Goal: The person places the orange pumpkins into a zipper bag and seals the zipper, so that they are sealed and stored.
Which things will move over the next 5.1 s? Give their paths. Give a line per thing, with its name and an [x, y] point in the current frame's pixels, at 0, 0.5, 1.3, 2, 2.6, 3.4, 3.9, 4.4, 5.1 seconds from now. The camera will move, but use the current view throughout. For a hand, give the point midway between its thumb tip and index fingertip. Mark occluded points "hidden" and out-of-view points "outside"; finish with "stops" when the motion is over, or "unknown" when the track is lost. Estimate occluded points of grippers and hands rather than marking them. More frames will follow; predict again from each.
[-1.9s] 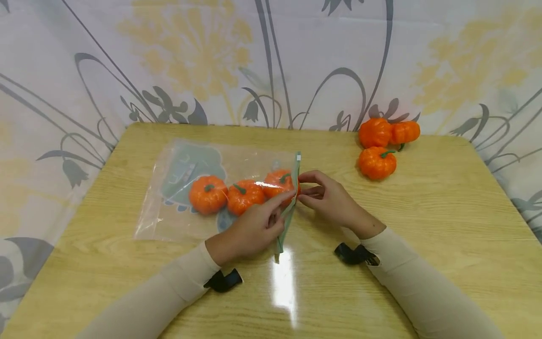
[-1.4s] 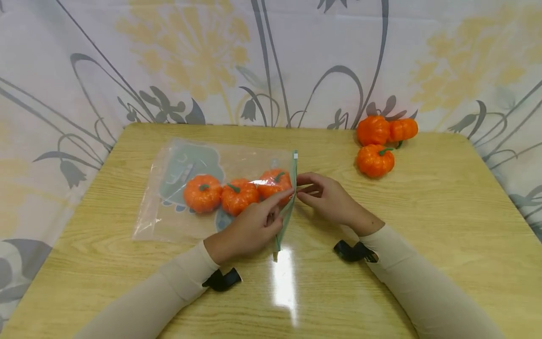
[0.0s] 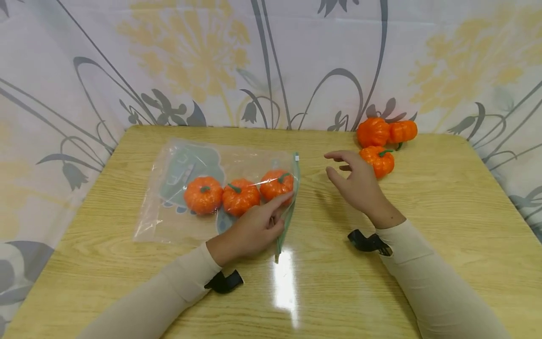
small orange pumpkin: [377, 162] [377, 162] [377, 162] [374, 161] [373, 161] [366, 160] [359, 161] [351, 162] [330, 172]
right hand: [328, 162] [342, 154] [362, 146] [374, 143] [371, 153] [362, 156] [356, 156] [348, 157] [327, 167]

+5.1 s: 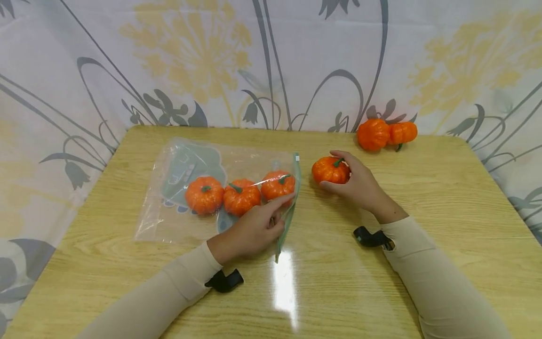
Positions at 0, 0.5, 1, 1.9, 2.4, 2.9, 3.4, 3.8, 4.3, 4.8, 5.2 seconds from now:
small orange pumpkin: [205, 196] [205, 196] [205, 196] [205, 196] [205, 196] [204, 195] [201, 194] [199, 194] [196, 193] stops
small orange pumpkin: [242, 198] [242, 198] [242, 198] [242, 198] [242, 198] [241, 197] [238, 197] [236, 198] [233, 197] stops
small orange pumpkin: [279, 187] [279, 187] [279, 187] [279, 187] [276, 186] [276, 186] [274, 186] [271, 187] [269, 187] stops
small orange pumpkin: [330, 172] [323, 178] [320, 183] [317, 188] [315, 189] [314, 189] [311, 188] [308, 189] [306, 189] [305, 189] [301, 190]
right hand: [328, 167] [320, 175] [317, 180] [313, 186] [311, 187] [311, 187] [310, 186] [308, 187] [307, 188] stops

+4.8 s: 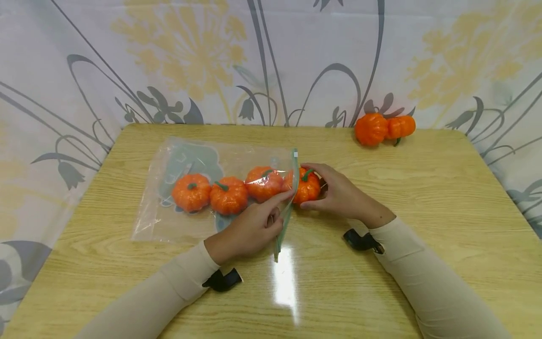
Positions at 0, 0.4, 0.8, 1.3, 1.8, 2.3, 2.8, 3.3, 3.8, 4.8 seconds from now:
small orange pumpkin: [191, 192] [189, 193] [188, 195] [185, 195] [182, 196] [180, 198] [177, 201] [176, 202] [173, 203] [172, 203]
small orange pumpkin: [229, 196] [227, 196] [226, 197] [224, 196] [221, 196] [220, 196] [216, 197] [215, 198] [212, 196] [212, 193]
small orange pumpkin: [263, 184] [262, 183] [262, 184] [260, 184] [257, 184] [255, 184] [253, 184] [251, 183] [249, 182] [247, 182]
small orange pumpkin: [302, 186] [299, 187] [298, 189] [296, 189] [294, 190] [292, 190] [290, 189] [288, 188] stops

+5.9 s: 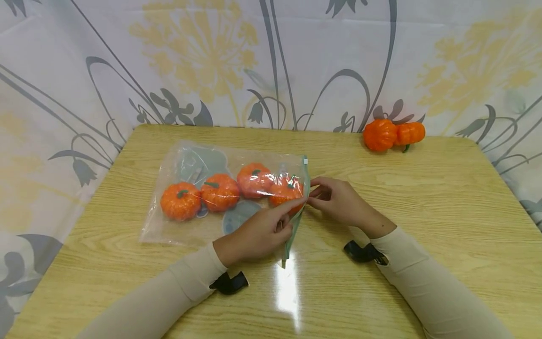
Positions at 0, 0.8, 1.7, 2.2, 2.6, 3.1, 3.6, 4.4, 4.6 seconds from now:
right hand: [307, 195] [305, 197] [304, 197] [305, 197] [305, 198] [305, 197] [304, 200] [311, 192] [326, 175]

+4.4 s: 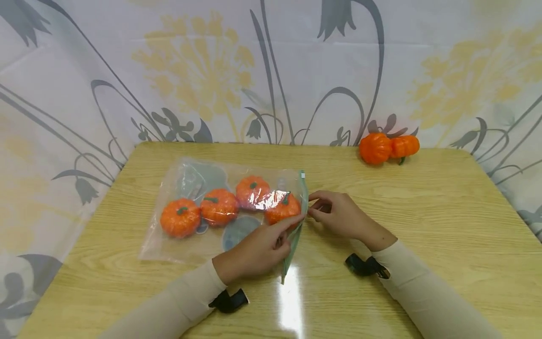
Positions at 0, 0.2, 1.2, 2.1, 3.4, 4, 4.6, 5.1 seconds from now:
small orange pumpkin: [375, 149] [375, 149] [375, 148] [370, 147] [354, 155] [338, 173] [326, 187] [324, 193]
right hand: [309, 205] [323, 188] [381, 142] [377, 142] [359, 155] [345, 173] [335, 188] [330, 194]

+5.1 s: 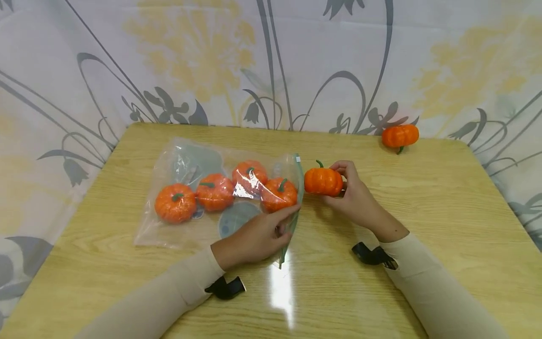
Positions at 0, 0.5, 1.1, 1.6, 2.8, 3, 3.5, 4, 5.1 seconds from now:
small orange pumpkin: [279, 196] [279, 196] [279, 196] [279, 196] [275, 194] [274, 195] [274, 195] [270, 195] [266, 199]
small orange pumpkin: [324, 182] [320, 187] [316, 189] [314, 193] [310, 197] [310, 198] [310, 196] [307, 200] [303, 203]
left hand: [299, 220] [299, 219] [296, 212] [297, 209] [298, 208] [298, 208] [299, 210] [300, 211] [304, 215]
right hand: [329, 183] [324, 180] [318, 184] [313, 189] [309, 198] [309, 198] [308, 197] [306, 200] [305, 202]

